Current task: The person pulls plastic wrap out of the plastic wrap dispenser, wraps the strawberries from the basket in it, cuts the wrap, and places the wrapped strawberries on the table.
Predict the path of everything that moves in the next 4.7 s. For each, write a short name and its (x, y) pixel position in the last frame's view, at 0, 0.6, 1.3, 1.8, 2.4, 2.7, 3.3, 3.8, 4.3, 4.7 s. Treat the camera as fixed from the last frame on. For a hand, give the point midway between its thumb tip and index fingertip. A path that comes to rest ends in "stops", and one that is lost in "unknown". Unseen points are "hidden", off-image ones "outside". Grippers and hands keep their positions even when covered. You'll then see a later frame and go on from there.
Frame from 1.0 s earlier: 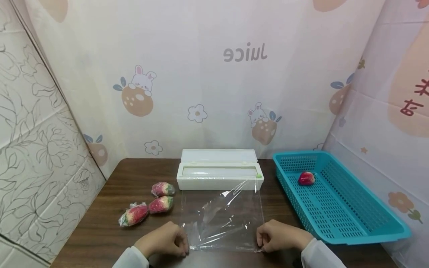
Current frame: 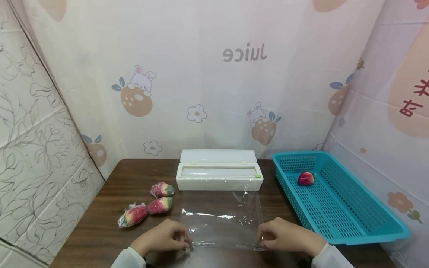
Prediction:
red strawberry: (306, 179) (306, 179) (304, 176) (309, 173) (283, 159) (253, 183) (217, 223) stops
clear plastic wrap sheet: (221, 220) (223, 219) (223, 218) (223, 219) (222, 219) (222, 219) (220, 213) (219, 215) (218, 214) (217, 210)
left hand: (194, 247) (201, 234) (203, 232) (203, 231) (201, 230) (202, 230) (204, 231) (204, 247) (203, 241) (202, 236)
right hand: (267, 244) (304, 172) (310, 175) (310, 172) (287, 155) (256, 186) (222, 226) (235, 236) (248, 247) (246, 234)

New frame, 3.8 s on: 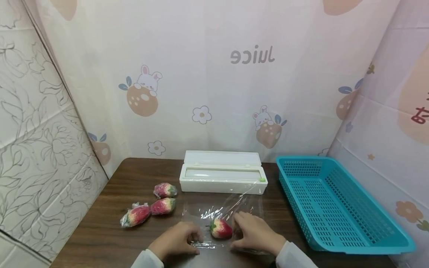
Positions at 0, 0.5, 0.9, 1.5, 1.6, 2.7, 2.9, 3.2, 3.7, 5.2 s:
red strawberry: (221, 229) (221, 229) (219, 229) (220, 231) (220, 231) (221, 219) (222, 218) (224, 215) (223, 209) (222, 200)
clear plastic wrap sheet: (223, 217) (221, 216) (221, 213) (220, 212) (220, 212) (222, 206) (222, 206) (224, 205) (224, 202) (222, 197)
left hand: (206, 249) (206, 243) (205, 239) (217, 232) (217, 232) (220, 214) (221, 213) (223, 214) (223, 210) (217, 197)
right hand: (238, 240) (251, 252) (250, 238) (234, 231) (234, 231) (233, 220) (235, 216) (239, 209) (234, 215) (237, 198)

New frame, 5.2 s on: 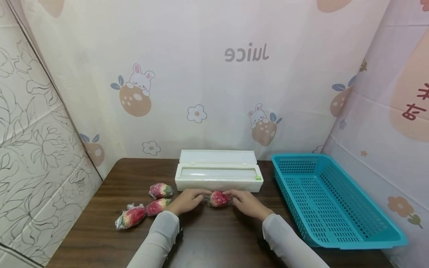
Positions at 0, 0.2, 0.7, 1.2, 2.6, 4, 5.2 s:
green slide cutter: (258, 177) (258, 177) (258, 177) (259, 178) (257, 179) (252, 178) (244, 177)
left hand: (213, 196) (211, 200) (223, 204) (224, 205) (224, 208) (224, 211) (220, 206)
right hand: (234, 197) (234, 199) (237, 198) (261, 177) (259, 180) (258, 180) (251, 180)

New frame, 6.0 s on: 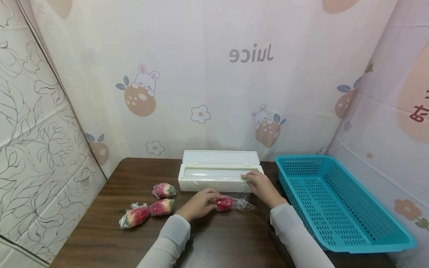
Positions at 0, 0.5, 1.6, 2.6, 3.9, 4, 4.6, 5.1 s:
clear plastic wrap sheet: (226, 201) (226, 201) (212, 201) stops
green slide cutter: (244, 177) (242, 177) (239, 177) (233, 177) (227, 177) (227, 177) (223, 176) (213, 176)
left hand: (227, 203) (227, 204) (189, 179) stops
right hand: (251, 180) (245, 179) (243, 179) (237, 180) (231, 182) (230, 181) (228, 181) (219, 180)

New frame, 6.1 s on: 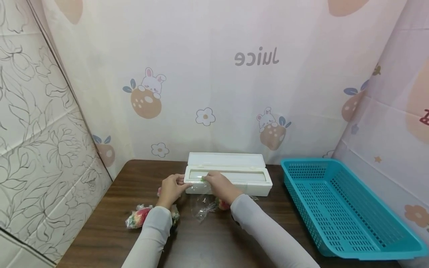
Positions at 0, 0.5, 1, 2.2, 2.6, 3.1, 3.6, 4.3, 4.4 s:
red strawberry: (224, 204) (224, 204) (224, 204) (224, 204) (227, 201) (227, 202) (227, 203) (228, 195) (228, 194)
clear plastic wrap sheet: (210, 205) (210, 205) (210, 205) (210, 205) (226, 203) (229, 202) (229, 204) (237, 202) (236, 202)
green slide cutter: (204, 179) (202, 179) (194, 178) (188, 180) stops
left hand: (195, 182) (195, 181) (194, 181) (196, 178) (222, 199) (230, 207) (229, 207) (233, 197) (232, 198)
right hand: (213, 182) (207, 183) (202, 180) (239, 184) (239, 201) (236, 204) (234, 205) (239, 190) (238, 192)

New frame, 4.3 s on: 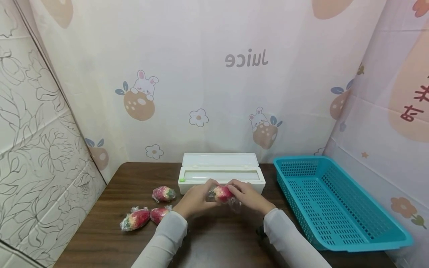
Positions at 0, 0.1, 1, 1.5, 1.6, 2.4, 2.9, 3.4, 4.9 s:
red strawberry: (221, 194) (221, 193) (221, 196) (221, 196) (221, 195) (216, 190) (217, 188) (218, 182) (225, 185)
clear plastic wrap sheet: (223, 196) (222, 195) (221, 200) (224, 200) (224, 199) (217, 193) (218, 191) (217, 185) (224, 187)
left hand: (227, 196) (226, 197) (218, 194) (228, 198) (227, 199) (218, 194) (220, 185) (218, 182) (217, 186)
right hand: (233, 189) (232, 191) (234, 198) (236, 199) (236, 200) (233, 197) (237, 189) (238, 186) (235, 184)

